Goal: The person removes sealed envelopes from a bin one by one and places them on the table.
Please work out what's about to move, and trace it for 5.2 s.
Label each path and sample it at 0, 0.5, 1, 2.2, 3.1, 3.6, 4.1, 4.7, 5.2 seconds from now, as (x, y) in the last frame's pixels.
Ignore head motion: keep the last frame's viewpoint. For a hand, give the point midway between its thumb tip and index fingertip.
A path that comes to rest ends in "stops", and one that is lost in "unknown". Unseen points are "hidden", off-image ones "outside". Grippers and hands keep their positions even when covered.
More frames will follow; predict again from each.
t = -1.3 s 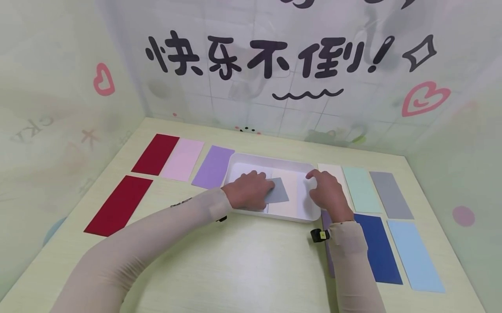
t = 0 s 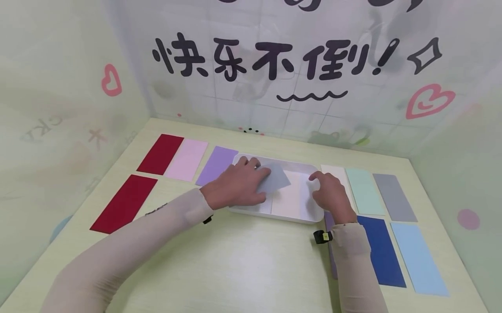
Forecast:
gray envelope: (261, 181) (219, 189) (178, 205) (167, 214) stops
left hand: (258, 181) (220, 183) (182, 196) (168, 206) (261, 187) (285, 192) (286, 200) (288, 199) (290, 198)

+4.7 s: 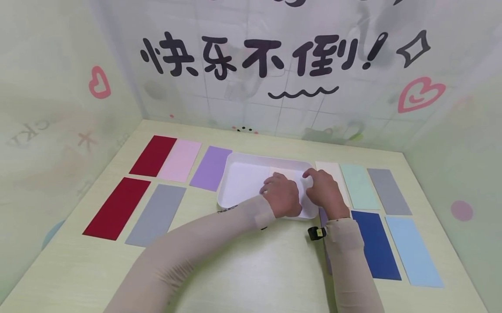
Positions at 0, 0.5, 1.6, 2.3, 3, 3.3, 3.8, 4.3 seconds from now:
cream envelope: (282, 190) (283, 190) (286, 190) (284, 188) (273, 183) (273, 183) (271, 183) (266, 181)
left hand: (282, 197) (283, 196) (285, 194) (282, 183) (272, 183) (272, 182) (273, 181) (266, 179)

